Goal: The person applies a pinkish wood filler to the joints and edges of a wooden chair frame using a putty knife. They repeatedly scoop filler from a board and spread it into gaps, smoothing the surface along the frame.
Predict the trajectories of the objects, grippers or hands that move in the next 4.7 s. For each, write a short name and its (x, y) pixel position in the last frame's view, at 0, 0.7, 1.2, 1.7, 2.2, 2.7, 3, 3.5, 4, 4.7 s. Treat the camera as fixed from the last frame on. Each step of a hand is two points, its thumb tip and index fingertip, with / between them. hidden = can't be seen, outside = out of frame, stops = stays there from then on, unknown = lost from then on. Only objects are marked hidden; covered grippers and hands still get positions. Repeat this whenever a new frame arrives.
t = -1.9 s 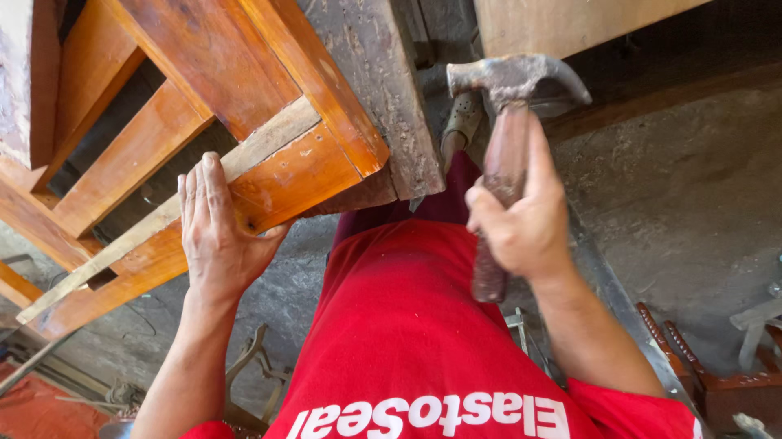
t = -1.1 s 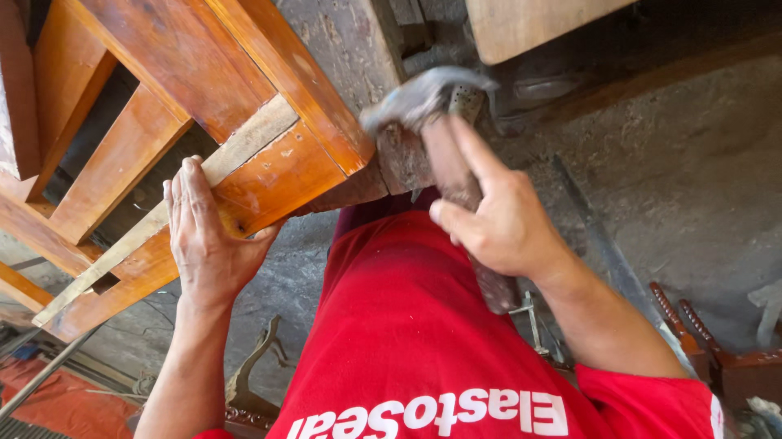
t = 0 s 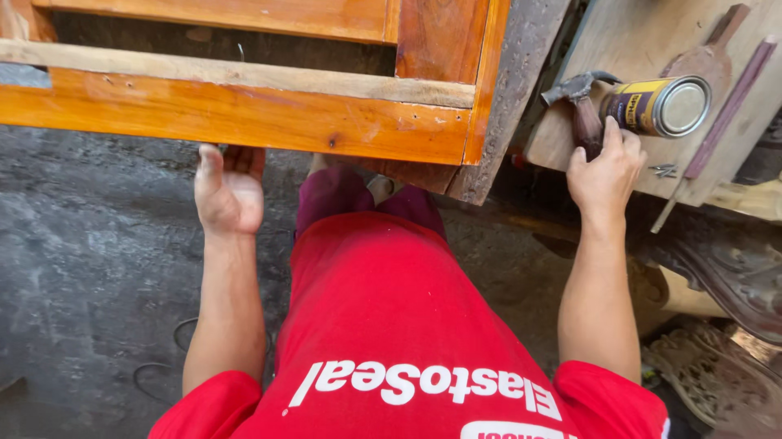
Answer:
claw hammer with wooden handle: (586, 124) (569, 129) stops
putty knife with dark handle: hidden hidden hidden outside outside outside outside (457, 156) (437, 157) (424, 145)
left hand: (206, 155)/(218, 127) (69, 148)/(81, 118) (57, 148)/(58, 113) (63, 172)/(83, 158) outside (77, 31)/outside (141, 28)/outside (151, 6)/outside (148, 11)/outside (131, 30)/outside
right hand: (583, 152)/(610, 117) (442, 226)/(445, 215) (245, 179)/(245, 165) outside unknown

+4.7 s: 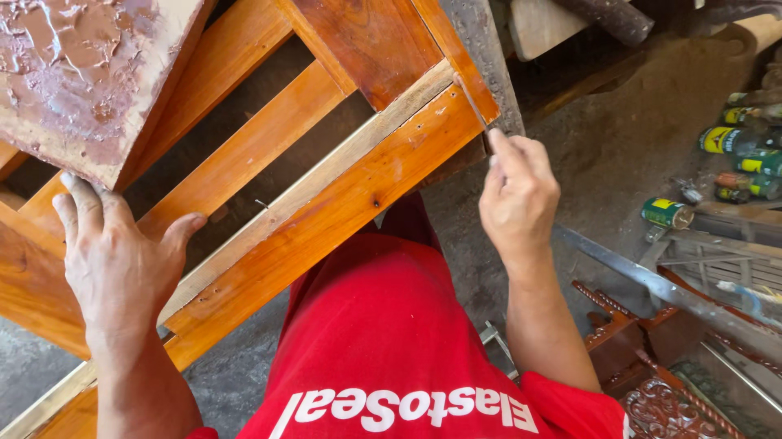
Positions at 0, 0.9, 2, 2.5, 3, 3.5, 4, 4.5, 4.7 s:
putty knife with dark handle: (485, 127) (465, 145) (468, 139) (485, 119) (486, 114) (477, 128) (488, 121) (467, 145) (457, 139)
left hand: (196, 222)/(99, 185) (199, 221)/(100, 194) (199, 222)/(118, 200) (260, 162)/(241, 99) (261, 160)/(220, 117) (258, 165)/(222, 130) stops
right hand: (495, 158)/(495, 130) (472, 165)/(473, 138) (489, 160)/(486, 134) (495, 147)/(489, 124) (492, 146)/(486, 124) (494, 148)/(489, 126) (489, 149)/(490, 121) (469, 158)/(464, 133) (478, 147)/(470, 125)

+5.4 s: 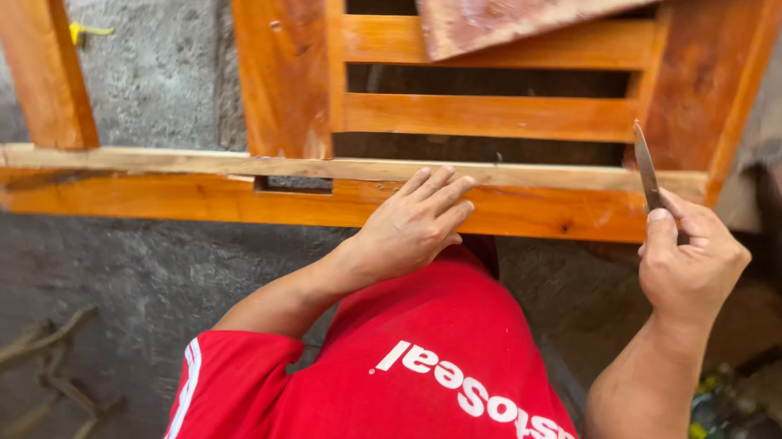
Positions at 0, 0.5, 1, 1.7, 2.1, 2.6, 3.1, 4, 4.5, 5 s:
putty knife with dark handle: (651, 189) (587, 24) (595, 15) (629, 46) (655, 227) (646, 233) (630, 235) (661, 232) (655, 232) (650, 231)
left hand: (456, 245)/(468, 205) (343, 162)/(350, 126) (374, 146)/(371, 141) (398, 152)/(385, 134) (419, 213)/(417, 113) (422, 214)/(428, 115) stops
right hand: (660, 214)/(659, 196) (616, 68)/(606, 46) (620, 40)/(611, 13) (644, 80)/(633, 63) (660, 252)/(665, 236) (637, 259)/(653, 242) (636, 257)/(644, 237) (652, 255)/(669, 233) (659, 257)/(670, 238) (642, 255)/(650, 236)

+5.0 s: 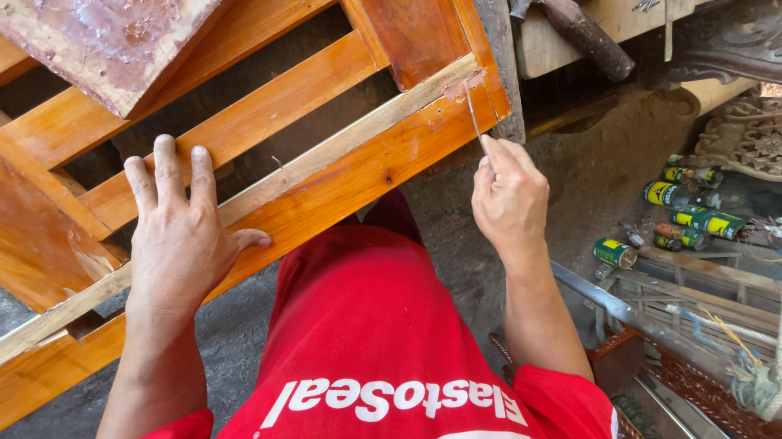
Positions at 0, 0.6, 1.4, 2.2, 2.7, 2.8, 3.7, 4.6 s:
putty knife with dark handle: (479, 134) (499, 122) (463, 154) (477, 142) (500, 139) (491, 142) (226, 13) (475, 152)
left hand: (268, 241)/(196, 153) (268, 243)/(198, 154) (270, 246)/(200, 158) (273, 249)/(204, 159) (276, 248)/(207, 160) (280, 247)/(210, 157) (279, 242)/(209, 155) (295, 238)/(220, 151)
right hand: (485, 161)/(482, 138) (503, 149)/(497, 127) (480, 170)/(473, 148) (491, 166)/(483, 142) (502, 166)/(497, 142) (503, 170)/(496, 146) (263, 18)/outside (486, 174)/(487, 153)

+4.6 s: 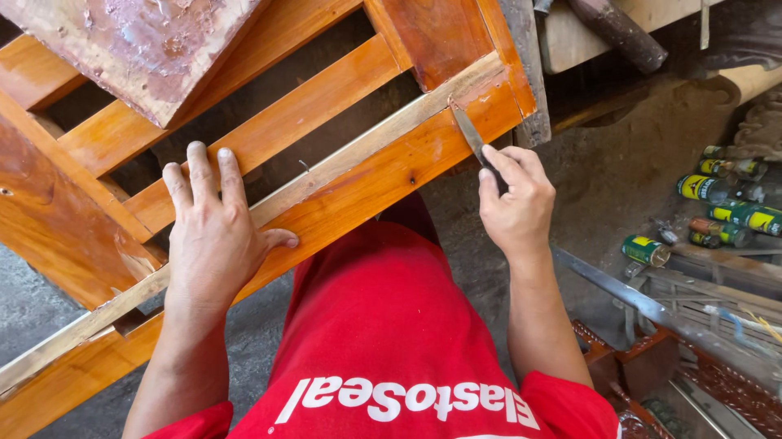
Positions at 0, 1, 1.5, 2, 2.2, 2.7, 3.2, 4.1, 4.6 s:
putty knife with dark handle: (480, 149) (478, 142) (439, 163) (418, 171) (450, 160) (438, 165) (492, 144) (538, 130) (539, 133)
right hand: (493, 171)/(494, 149) (491, 168)/(488, 143) (451, 188)/(447, 163) (442, 192)/(435, 166) (458, 186)/(452, 161) (460, 189)/(452, 164) (502, 172)/(495, 148) (547, 148)/(547, 131) (549, 153)/(548, 131)

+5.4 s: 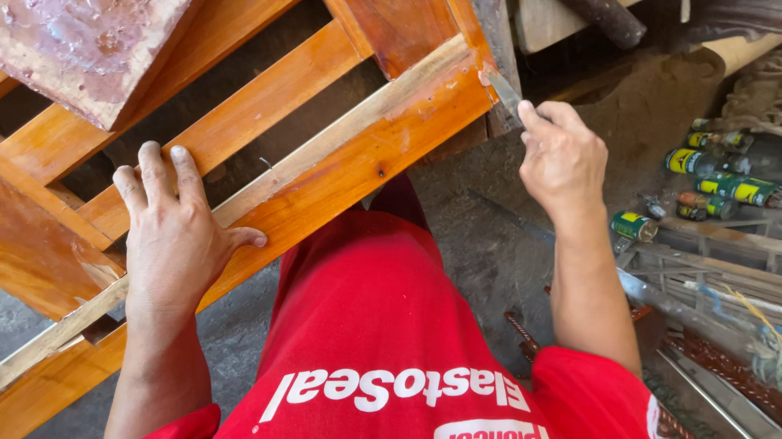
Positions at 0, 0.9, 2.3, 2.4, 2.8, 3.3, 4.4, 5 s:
putty knife with dark handle: (518, 110) (536, 97) (531, 93) (529, 100) (537, 91) (589, 93) (448, 134) (207, 41)
left hand: (266, 242)/(176, 153) (275, 231)/(186, 146) (278, 220)/(194, 165) (276, 217)/(197, 170) (276, 219)/(197, 168) (300, 207)/(204, 137) (275, 279)/(184, 240) (157, 369)/(96, 325)
right hand: (528, 137)/(523, 110) (575, 116)/(556, 100) (572, 83)/(544, 83) (576, 85)/(543, 87) (579, 75)/(551, 79) (616, 86)/(588, 84) (444, 99)/(429, 76) (227, 46)/(212, 30)

